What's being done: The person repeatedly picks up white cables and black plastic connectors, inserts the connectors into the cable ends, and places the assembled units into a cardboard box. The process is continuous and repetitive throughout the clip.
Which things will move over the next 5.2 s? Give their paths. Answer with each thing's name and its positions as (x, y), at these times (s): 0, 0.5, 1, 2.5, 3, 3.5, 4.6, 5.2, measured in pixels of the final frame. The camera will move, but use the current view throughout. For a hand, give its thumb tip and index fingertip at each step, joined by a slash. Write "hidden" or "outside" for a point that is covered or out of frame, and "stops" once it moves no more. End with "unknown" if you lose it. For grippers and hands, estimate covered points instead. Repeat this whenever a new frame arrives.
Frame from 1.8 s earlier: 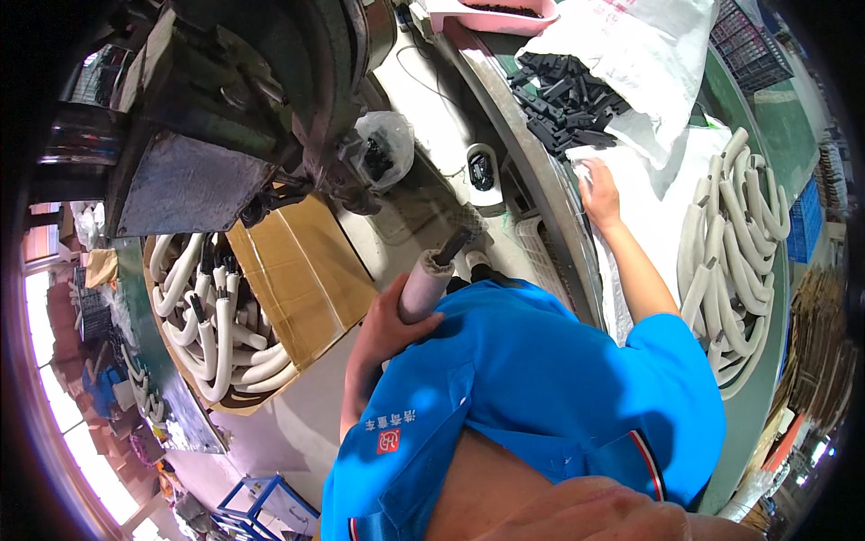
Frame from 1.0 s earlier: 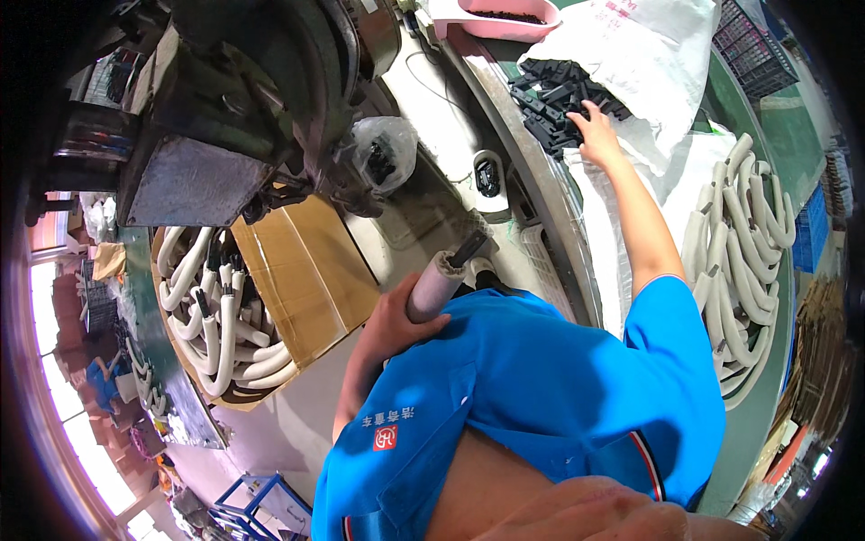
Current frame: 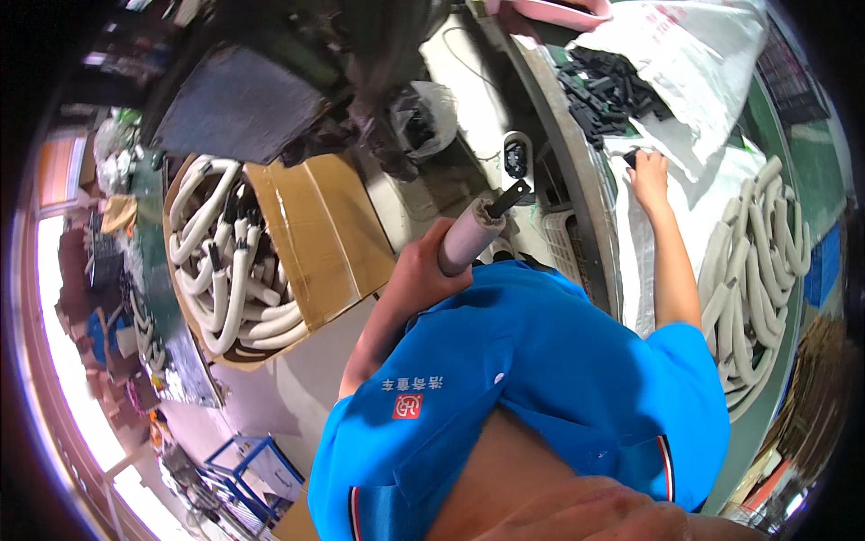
curved white foam-covered tube: (466, 239) (433, 255) (407, 262) (365, 253) (365, 254) (354, 192) (361, 173) (349, 178)
black plastic connector: (632, 158) (520, 199) (458, 212) (399, 187) (397, 193) (389, 147) (403, 132) (401, 133)
left hand: (470, 269)/(461, 231) (437, 280)/(428, 246) (417, 285)/(405, 257) (376, 274)/(362, 252) (378, 276)/(363, 255) (360, 218)/(343, 188) (356, 209)/(341, 180) (340, 210)/(329, 180)
right hand: (627, 171)/(638, 160) (508, 229)/(484, 194) (442, 173)/(448, 193) (395, 131)/(391, 130) (377, 142)/(387, 145) (398, 118)/(394, 105) (402, 106)/(419, 117) (404, 116)/(428, 126)

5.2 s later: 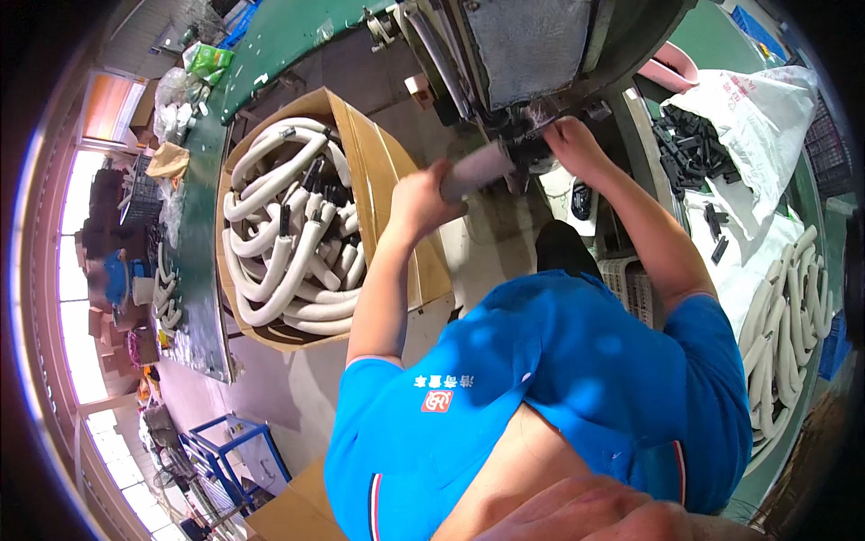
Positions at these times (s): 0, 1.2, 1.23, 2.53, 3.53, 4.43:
curved white foam-covered tube: (473, 172) (533, 282) (554, 276) (558, 235) (456, 245) (488, 204)
black plastic connector: (528, 143) (340, 193) (369, 181) hidden (520, 196) hidden
black plastic connector: (712, 220) (712, 220) (712, 220) (649, 198) (602, 241) (532, 163)
left hand: (457, 200)/(450, 168) (402, 243)/(401, 229) (404, 241)/(405, 228) (562, 257)/(553, 227) (518, 277)/(521, 257) (479, 231)/(474, 205)
right hand: (540, 128)/(554, 144) (614, 236)/(598, 224) (615, 244)/(586, 227) (648, 209)/(632, 195) (603, 256)/(588, 235) (538, 136)/(534, 146)

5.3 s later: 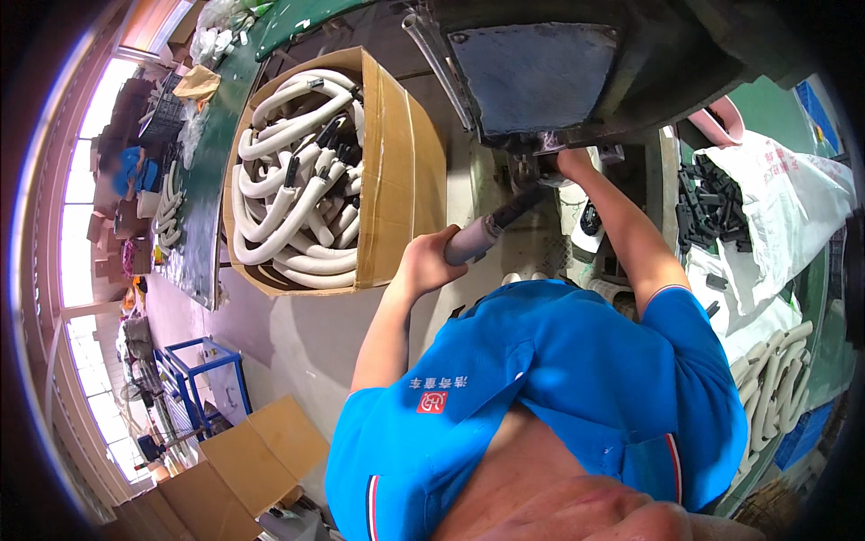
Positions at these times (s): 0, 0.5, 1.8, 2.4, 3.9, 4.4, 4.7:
curved white foam-covered tube: (469, 242) (464, 242) (482, 182) (488, 173) (494, 300) (391, 274) (397, 265)
black plastic connector: hidden hidden hidden hidden (521, 265) (434, 199) (456, 206)
black plastic connector: (520, 204) (510, 203) (529, 162) (535, 161) (540, 302) (453, 246) (440, 208)
left hand: (463, 265)/(461, 239) (460, 267)/(455, 236) (473, 210)/(478, 185) (478, 192)/(476, 164) (480, 304)/(486, 283) (388, 279)/(382, 260) (417, 277)/(395, 252)
right hand: (547, 143)/(554, 127) (536, 146)/(532, 146) (546, 148)/(544, 140) (558, 130)/(555, 155) (534, 283)/(541, 301) (538, 239)/(537, 242) (463, 293)/(454, 277)

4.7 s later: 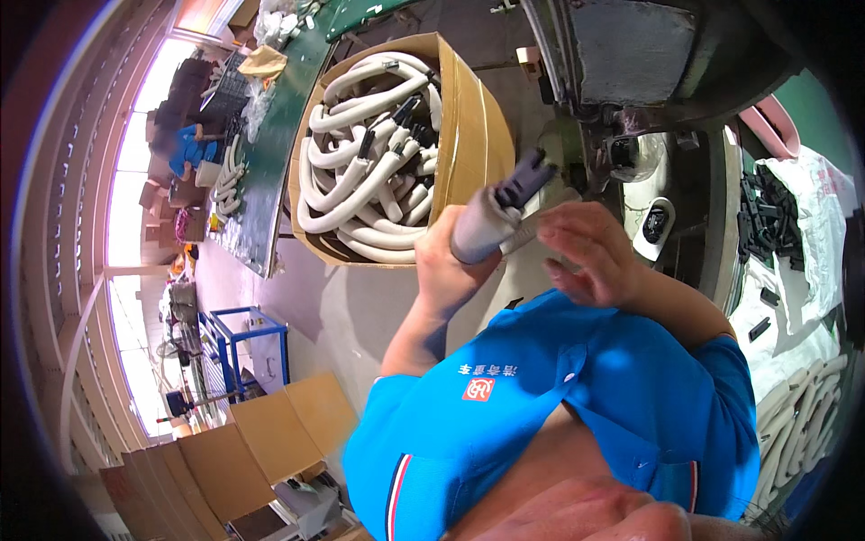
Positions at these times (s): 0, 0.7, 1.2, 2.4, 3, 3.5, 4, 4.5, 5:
curved white foam-covered tube: (480, 230) (466, 277) (465, 273) (475, 276) (475, 265) (481, 251) (484, 241) (483, 253) (286, 228)
black plastic connector: (542, 178) (617, 206) (613, 206) (712, 225) (661, 211) (623, 203) (623, 204) (607, 212) hidden
black plastic connector: (527, 179) (474, 214) (473, 213) (482, 212) (483, 206) (497, 187) (491, 179) (493, 201) (268, 276)
left hand: (498, 244)/(479, 216) (493, 288)/(475, 254) (493, 286)/(477, 248) (509, 272)/(487, 246) (523, 269)/(490, 223) (518, 252)/(479, 213) (517, 247)/(475, 204) (512, 256)/(490, 226) (285, 269)/(249, 275)
right hand: (547, 260)/(545, 236) (486, 299)/(481, 257) (489, 285)/(484, 244) (498, 317)/(488, 253) (489, 282)/(488, 251) (507, 279)/(493, 257) (504, 283)/(500, 240) (519, 270)/(504, 245) (663, 214)/(653, 207)

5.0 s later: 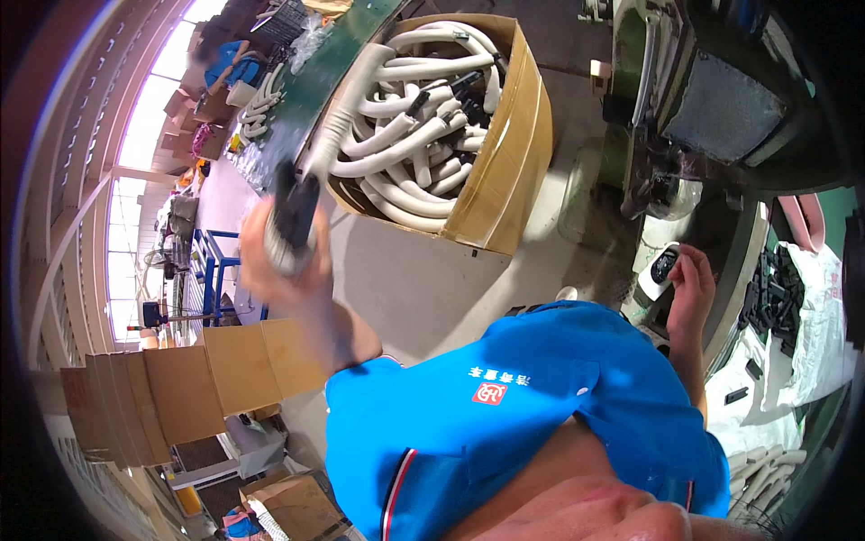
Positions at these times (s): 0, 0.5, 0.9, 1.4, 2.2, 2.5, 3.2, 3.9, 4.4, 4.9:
curved white foam-covered tube: (322, 160) (381, 128) hidden hidden hidden hidden hidden hidden hidden hidden
curved white foam-covered tube: hidden hidden (674, 510) (674, 496) (622, 268) (640, 269) (597, 279) (578, 231) (564, 238) (542, 234)
black plastic connector: (735, 396) (735, 396) (735, 396) (735, 396) (732, 386) (726, 319) (656, 296) (638, 236) (622, 227) (599, 214)
left hand: (313, 200)/(273, 197) (578, 263)/(592, 237) (570, 266)/(582, 246) (600, 292)/(614, 275) (607, 292)/(630, 254) (613, 282)/(636, 252) (567, 286)/(584, 263) (562, 249)/(574, 226) (550, 259)/(555, 233) (534, 257)/(531, 232)
right hand: (686, 257)/(678, 248) (700, 306)/(696, 295) (715, 448)/(727, 457) (662, 489)/(669, 497) (726, 397)/(733, 385) (734, 327)/(724, 311) (674, 284)/(660, 284) (660, 178)/(664, 165) (662, 179)/(666, 167) (652, 171)/(650, 179)

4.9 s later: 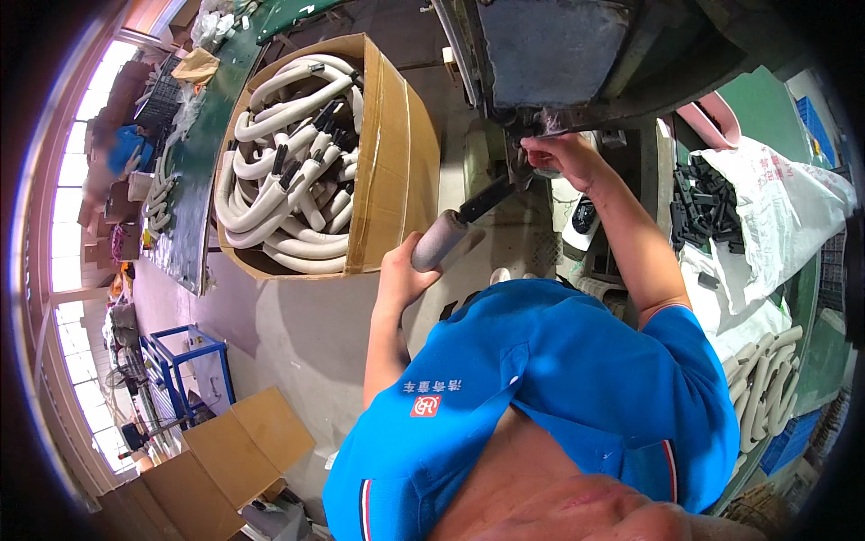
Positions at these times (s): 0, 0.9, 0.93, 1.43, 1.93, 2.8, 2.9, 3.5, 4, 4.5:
curved white foam-covered tube: (437, 241) (474, 169) (476, 172) (487, 155) (473, 160) (472, 277) (487, 291) (514, 281) (588, 239) (579, 290)
black plastic connector: (487, 200) (520, 145) (523, 147) (528, 141) (525, 144) (520, 285) (522, 299) (335, 159) (644, 224) (644, 241)
left hand: (437, 265)/(427, 242) (467, 195)/(463, 168) (470, 200)/(467, 177) (473, 176)/(472, 150) (458, 183)/(458, 147) (449, 278)/(456, 257) (466, 295)/(471, 277) (390, 211)/(386, 205) (595, 281)/(596, 227) (551, 310)/(564, 281)
right hand: (526, 139)/(528, 147) (553, 123)/(536, 107) (545, 127)/(535, 109) (548, 117)/(550, 142) (550, 118)/(549, 149) (533, 261)/(550, 294) (528, 274)/(539, 304) (643, 251)/(648, 246) (539, 297)/(547, 264) (634, 305)/(636, 293)

